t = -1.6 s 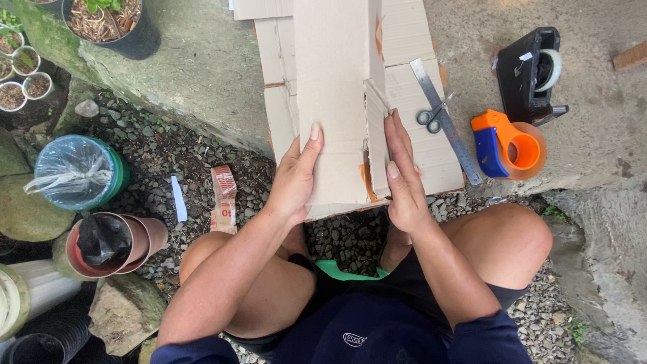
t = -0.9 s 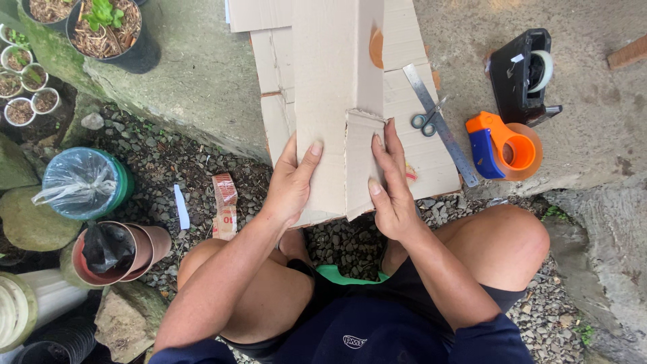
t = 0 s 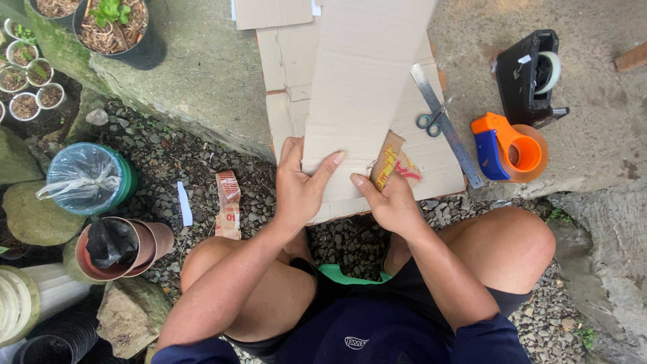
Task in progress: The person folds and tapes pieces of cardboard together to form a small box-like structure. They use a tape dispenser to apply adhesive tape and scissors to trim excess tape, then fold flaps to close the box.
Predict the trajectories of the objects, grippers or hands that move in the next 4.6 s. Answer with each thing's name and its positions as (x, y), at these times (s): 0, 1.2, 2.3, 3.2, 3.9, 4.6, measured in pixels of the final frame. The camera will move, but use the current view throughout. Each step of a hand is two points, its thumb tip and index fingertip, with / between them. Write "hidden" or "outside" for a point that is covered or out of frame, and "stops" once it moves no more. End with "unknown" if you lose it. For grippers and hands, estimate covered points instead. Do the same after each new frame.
long folded cardboard box: (362, 81) (394, 91) (397, 78) (345, 70) (368, 73) (380, 75)
left hand: (339, 158)/(327, 142) (367, 170)/(336, 123) (361, 173)/(317, 116) (357, 187)/(340, 146) (359, 192)/(342, 152) (352, 187)/(338, 150)
right hand: (356, 178)/(354, 166) (387, 169)/(380, 152) (405, 157)/(397, 146) (418, 193)/(393, 148) (408, 187)/(382, 166) (397, 176)/(375, 173)

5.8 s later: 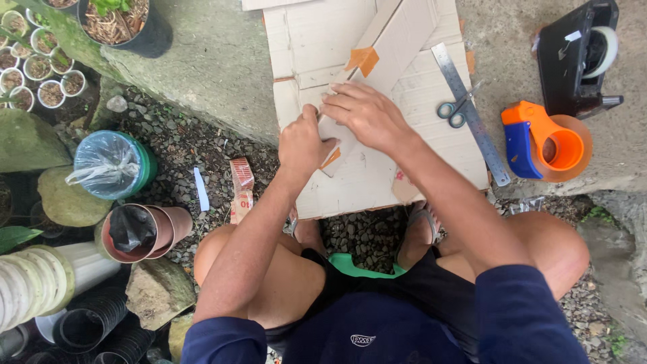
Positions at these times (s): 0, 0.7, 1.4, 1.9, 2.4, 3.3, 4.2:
long folded cardboard box: (379, 66) (369, 61) (364, 65) (353, 78) (354, 80) (350, 82) (344, 85)
left hand: (337, 142)/(314, 117) (330, 150)/(312, 119) (328, 154)/(313, 122) (284, 153)/(271, 123) (338, 171)/(295, 133) (328, 161)/(305, 133) (328, 138)/(324, 120)
right hand: (342, 113)/(325, 104) (330, 129)/(321, 127) (336, 133)/(323, 119) (339, 128)/(327, 113) (336, 135)/(323, 121) (373, 140)/(379, 138) (374, 126)/(370, 121)

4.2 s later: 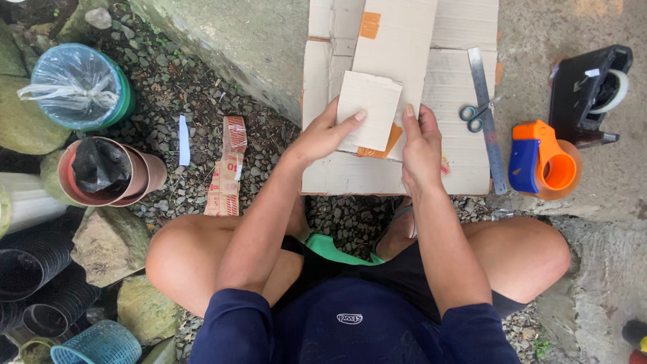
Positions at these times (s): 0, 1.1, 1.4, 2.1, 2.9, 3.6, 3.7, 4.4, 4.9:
long folded cardboard box: (389, 61) (381, 61) (372, 58) (365, 53) (368, 56) (373, 55) stops
left hand: (362, 114)/(355, 95) (358, 121)/(355, 119) (351, 108)/(343, 107) (352, 115)/(334, 99) (354, 120)/(351, 117) (358, 120)/(352, 119) (361, 119)/(343, 117) (364, 120)/(354, 117) (365, 121)/(358, 114)
right hand: (409, 112)/(403, 106) (408, 100)/(409, 91) (386, 114)/(391, 101) (383, 110)/(389, 93) (388, 104)/(392, 90) (380, 114)/(395, 95) (372, 120)/(394, 99) stops

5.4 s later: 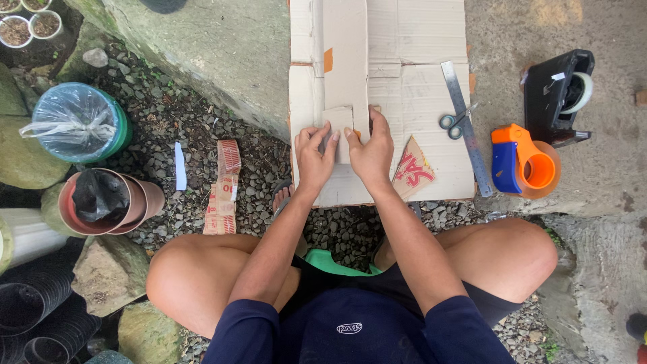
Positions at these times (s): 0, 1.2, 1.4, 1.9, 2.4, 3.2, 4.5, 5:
orange and blue tape dispenser: (525, 161) (523, 153) (531, 163) (499, 276) (474, 280) (469, 271) (478, 152) (502, 132)
strip of brown tape: hidden hidden hidden hidden hidden (415, 239) (468, 236) (428, 193)
left hand: (337, 136)/(330, 123) (350, 132)/(350, 119) (418, 183)/(425, 170) (466, 282)/(474, 235) (413, 240)/(434, 246) (407, 231)/(406, 232) (455, 257)/(461, 250) (403, 197)/(403, 191)
right hand: (349, 131)/(370, 109) (494, 160)/(520, 162) (523, 185)/(531, 186) (505, 314)/(521, 281) (488, 313)/(498, 287) (478, 296)/(493, 275) (477, 147)/(489, 155) (473, 135)/(504, 139)

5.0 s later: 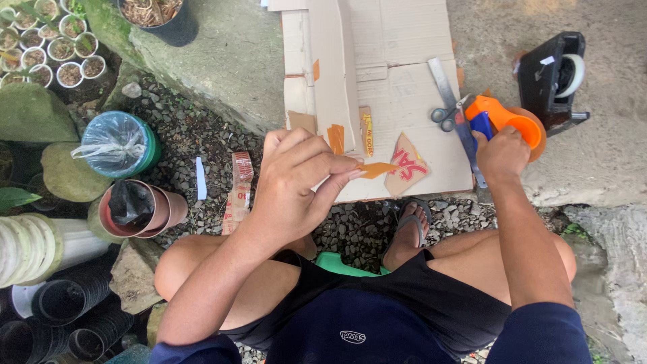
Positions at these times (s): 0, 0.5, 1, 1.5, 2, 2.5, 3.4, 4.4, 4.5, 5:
long folded cardboard box: (335, 76) (335, 76) (335, 76) (335, 76) (333, 75) (338, 72) (340, 73) (346, 88) (346, 87) (345, 82)
strip of brown tape: (377, 170) (365, 172) (373, 208) (410, 135) (383, 74) (377, 83) (377, 80) (375, 102) stops
left hand: (356, 175)/(353, 169) (339, 175)/(335, 168) (338, 203)/(337, 181) (314, 171)/(265, 165) (359, 169)/(305, 156) (365, 166)/(317, 146) (340, 167)/(334, 131) (342, 165)/(334, 131) (347, 169)/(331, 130) (374, 162)/(333, 126)
right hand: (474, 132)/(508, 134) (377, 187)/(384, 157) (408, 210)/(407, 201) (439, 147)/(443, 147) (374, 108)/(392, 88) (377, 106)/(394, 92) (382, 109)/(397, 91) (357, 133)/(389, 103) stops

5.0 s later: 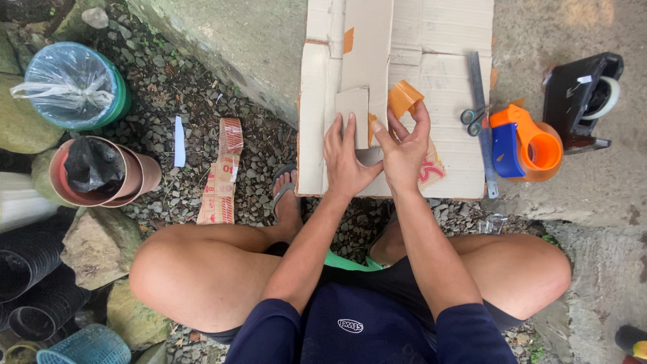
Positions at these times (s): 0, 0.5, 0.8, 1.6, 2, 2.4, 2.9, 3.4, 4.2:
long folded cardboard box: (365, 63) (362, 56) (364, 57) (368, 48) (368, 49) (366, 50) (369, 48) (369, 46) (371, 39)
strip of brown tape: (403, 97) (402, 99) (407, 97) (473, 111) (489, 95) (393, 143) (384, 135) (357, 105) (363, 125)
left hand: (386, 160)/(350, 114) (392, 145)/(349, 116) (389, 147)/(348, 118) (400, 152)/(357, 118) (401, 153)/(358, 118) (400, 152)/(364, 122) (403, 149)/(366, 121) stops
right hand: (375, 127)/(416, 101) (396, 131)/(416, 100) (422, 125)/(424, 96) (482, 150)/(484, 78) (489, 166)/(502, 74) (417, 164)/(396, 105) (413, 138)/(382, 102) (379, 167)/(384, 99) (365, 113)/(388, 108)

